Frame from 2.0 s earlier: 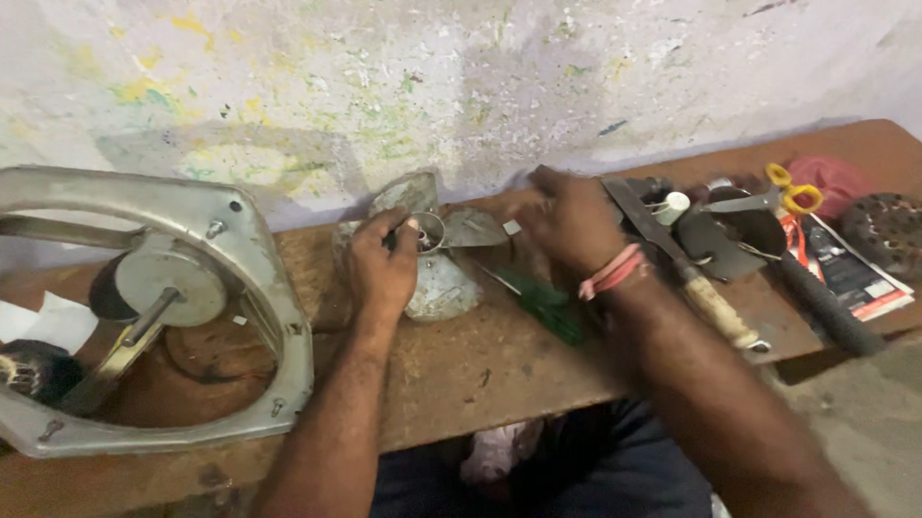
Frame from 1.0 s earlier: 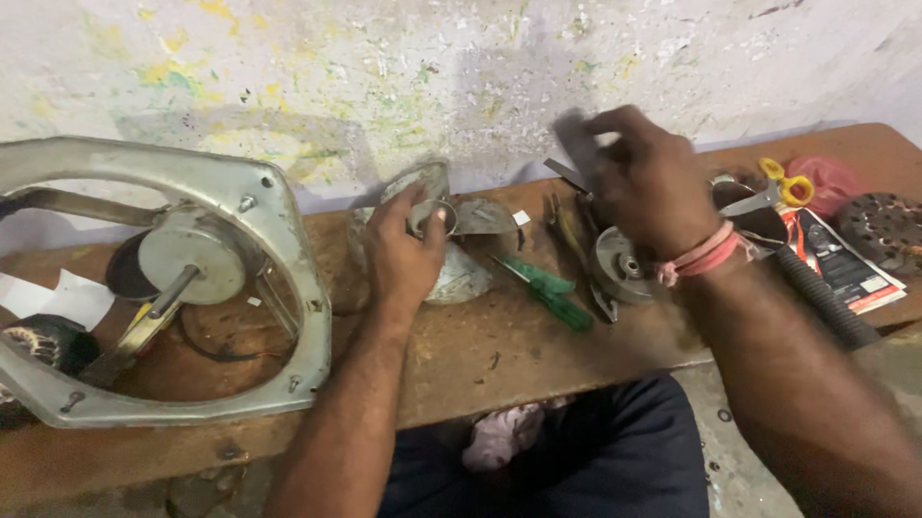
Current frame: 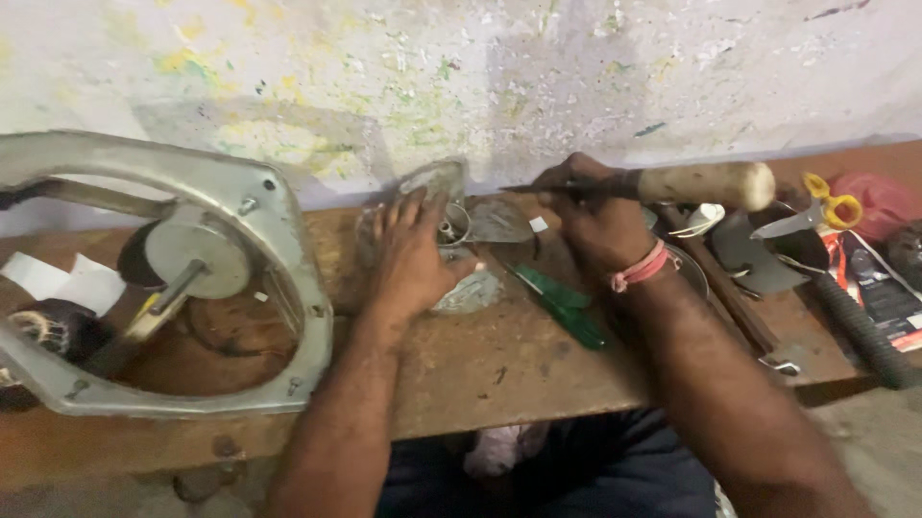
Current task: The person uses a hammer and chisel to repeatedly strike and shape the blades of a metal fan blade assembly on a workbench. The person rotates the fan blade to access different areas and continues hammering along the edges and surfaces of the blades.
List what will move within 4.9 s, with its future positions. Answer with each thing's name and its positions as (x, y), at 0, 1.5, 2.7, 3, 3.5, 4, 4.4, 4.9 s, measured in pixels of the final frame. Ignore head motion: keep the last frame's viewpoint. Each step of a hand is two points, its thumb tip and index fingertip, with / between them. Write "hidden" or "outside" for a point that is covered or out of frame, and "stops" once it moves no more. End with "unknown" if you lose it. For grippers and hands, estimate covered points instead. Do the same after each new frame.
four-bladed metal fan impeller: (445, 226) (428, 217) (424, 214) (424, 216) (425, 218) stops
flat chisel with pale wooden handle: (634, 184) (526, 360) (517, 315) (520, 325) (503, 308) (525, 334) (511, 311) (524, 336)
left hand: (477, 266)/(447, 186) (471, 268)/(459, 255) (462, 268)/(448, 263) stops
right hand: (535, 199)/(534, 184) (511, 325)/(489, 286) (501, 299)/(479, 262) (503, 297)/(475, 263) (483, 294)/(472, 268) (491, 298)/(474, 269) (494, 290)/(477, 263) (495, 302)/(472, 273)

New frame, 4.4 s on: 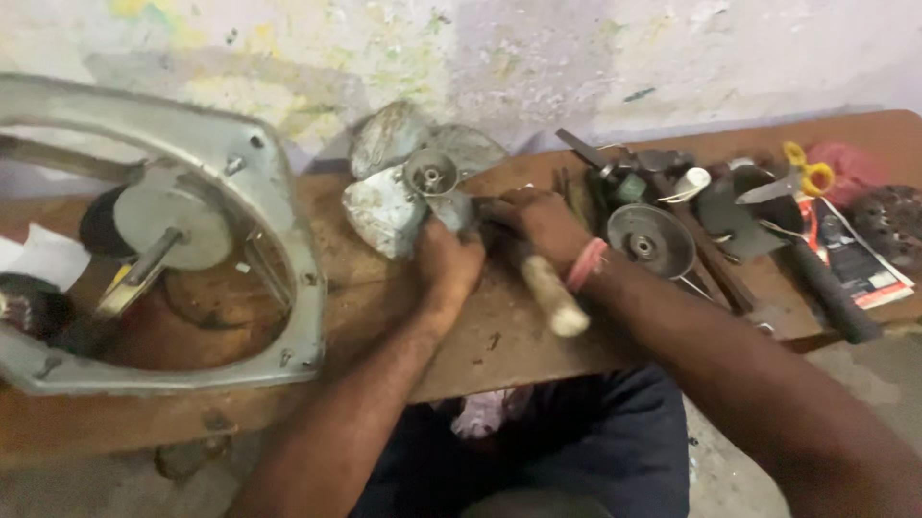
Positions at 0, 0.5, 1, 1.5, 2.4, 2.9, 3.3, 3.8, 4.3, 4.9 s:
four-bladed metal fan impeller: (428, 176) (431, 177) (423, 174) (426, 179) (419, 192) (421, 188) (422, 178) stops
flat chisel with pale wooden handle: (526, 259) (540, 280) (541, 260) (530, 250) (663, 263) (623, 285) (559, 323) (538, 313) (550, 303) (535, 265)
left hand: (469, 230)/(459, 223) (469, 229)/(454, 218) (471, 224)/(459, 216) (479, 225)/(473, 225) (505, 240)/(508, 247) (461, 227)/(454, 216) (474, 227)/(479, 220) (470, 231)/(470, 231) (477, 224)/(472, 231) (479, 232)/(473, 235)
right hand: (504, 243)/(485, 216) (506, 253)/(482, 225) (505, 243)/(492, 225) (503, 234)/(489, 214) (612, 254)/(576, 228) (548, 264)/(537, 232) (523, 293)/(507, 261) (517, 280)/(491, 244) (519, 269)/(496, 242) (515, 256)/(497, 227)

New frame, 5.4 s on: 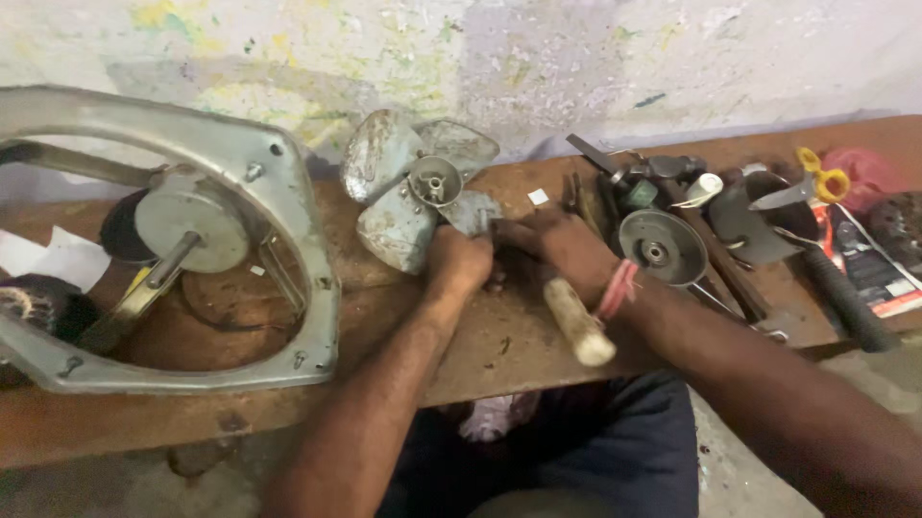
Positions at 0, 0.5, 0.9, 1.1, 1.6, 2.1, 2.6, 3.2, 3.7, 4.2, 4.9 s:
four-bladed metal fan impeller: (431, 184) (431, 185) (429, 186) (430, 190) (426, 191) (444, 188) (459, 176) stops
flat chisel with pale wooden handle: (549, 282) (538, 254) (550, 244) (560, 272) (532, 247) (654, 315) (581, 312) (556, 271) (561, 287) stops
left hand: (488, 231)/(491, 250) (487, 236)/(494, 249) (484, 238)/(492, 251) (482, 236)/(490, 251) (489, 237)/(494, 248) (491, 242)/(495, 252) (475, 225)/(463, 213) (476, 221)/(455, 201) (476, 229)/(463, 212) stops
right hand: (511, 254)/(496, 231) (509, 241)/(496, 227) (511, 246)/(497, 232) (519, 259)/(498, 239) (509, 238)/(492, 218) (576, 264)/(567, 238) (535, 284)/(522, 258) (528, 256)/(507, 230) (526, 259)/(505, 234) stops

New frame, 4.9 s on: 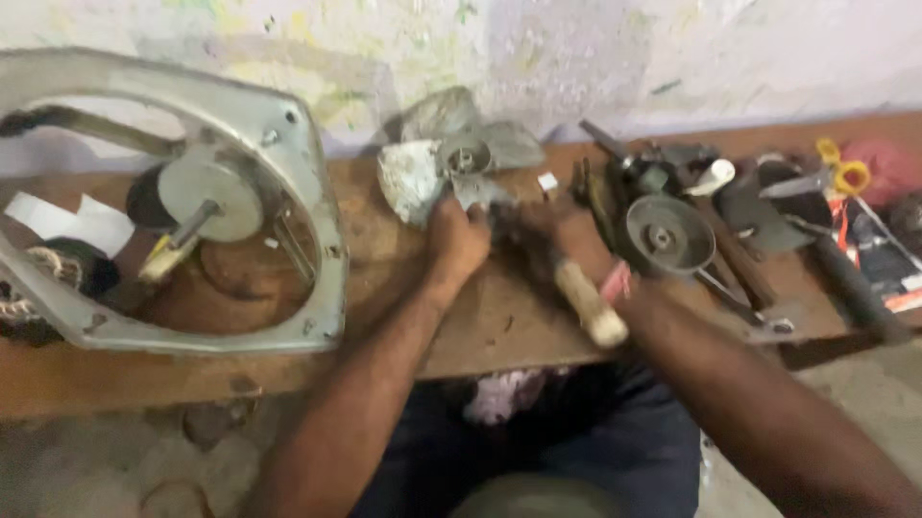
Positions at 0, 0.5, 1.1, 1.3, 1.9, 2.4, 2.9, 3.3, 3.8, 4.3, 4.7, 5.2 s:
four-bladed metal fan impeller: (461, 160) (461, 160) (461, 159) (460, 160) (462, 161) (460, 164) (462, 166) (464, 167) (464, 167) (464, 167) (462, 163) (439, 154)
flat chisel with pale wooden handle: (559, 266) (550, 268) (546, 246) (557, 246) (554, 272) (542, 236) (555, 231) (690, 255) (692, 253) (671, 286) (586, 320) (553, 314)
left hand: (482, 200)/(471, 189) (481, 208)/(472, 198) (479, 213)/(471, 201) (479, 212)/(472, 199) (481, 212)/(472, 195) (482, 213)/(472, 204) (485, 213)/(476, 199) (500, 214)/(490, 209) (553, 189)/(536, 211) (479, 208)/(447, 210) (491, 206)/(498, 206) (485, 202)/(489, 200)
right hand: (519, 233)/(500, 207) (515, 224)/(498, 207) (518, 223)/(498, 199) (522, 229)/(503, 207) (512, 227)/(499, 205) (512, 223)/(493, 198) (511, 204)/(498, 177) (631, 226)/(612, 199) (633, 230)/(617, 203) (587, 244)/(584, 221) (540, 285)/(530, 253) (512, 287)/(504, 248)

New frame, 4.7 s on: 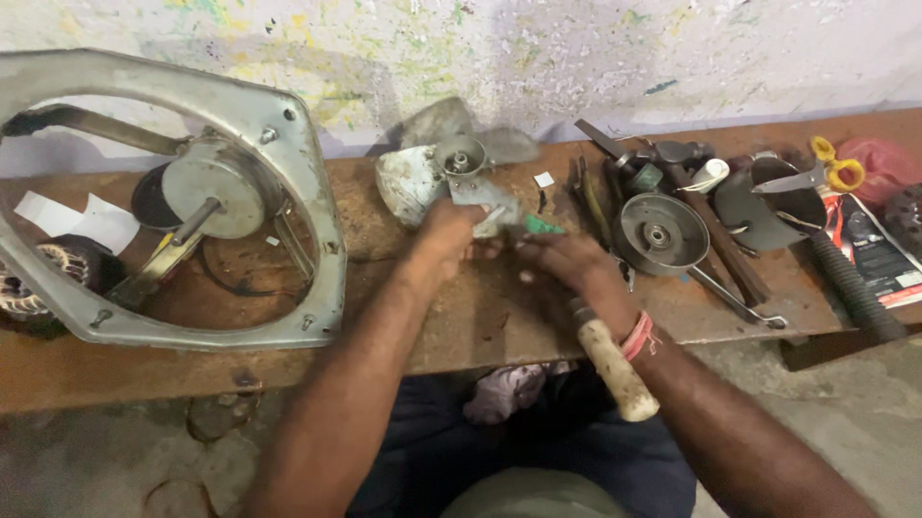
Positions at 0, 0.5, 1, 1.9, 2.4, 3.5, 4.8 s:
four-bladed metal fan impeller: (458, 161) (436, 153) (437, 150) (430, 150) (419, 152) (384, 162) (447, 167)
flat chisel with pale wooden handle: (579, 314) (547, 308) (535, 296) (526, 312) (518, 304) (516, 260) (570, 301)
green-handled screwdriver: (562, 253) (562, 253) (562, 253) (562, 253) (562, 253) (533, 242) (677, 205)
left hand: (487, 204)/(495, 204) (481, 200)/(485, 198) (480, 202)/(479, 199) (471, 199)/(468, 190) (465, 197)/(466, 191) (442, 189)/(450, 188) (487, 223)/(482, 218)
right hand: (533, 280)/(523, 248) (506, 281)/(498, 244) (512, 271)/(493, 229) (501, 281)/(484, 245) (498, 275)/(481, 236) (545, 242)/(551, 236) (529, 279)/(525, 246)

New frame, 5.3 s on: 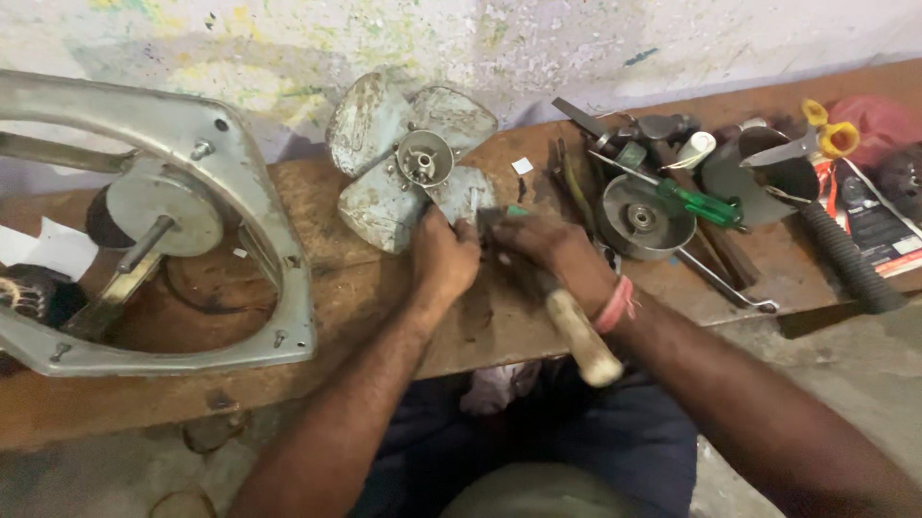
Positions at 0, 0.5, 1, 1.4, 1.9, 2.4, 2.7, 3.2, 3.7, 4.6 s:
flat chisel with pale wooden handle: (547, 288) (532, 280) (535, 289) (533, 265) (536, 274) (531, 244) (530, 256) (534, 253) (538, 248) (546, 264)
right hand: (505, 259)/(492, 230) (507, 268)/(485, 230) (507, 253)/(484, 220) (502, 247)/(487, 219) (495, 241)/(483, 213) (494, 228)/(486, 205) (498, 227)/(476, 200) (497, 230)/(478, 204) (502, 228)/(486, 202) (491, 216)/(514, 203)

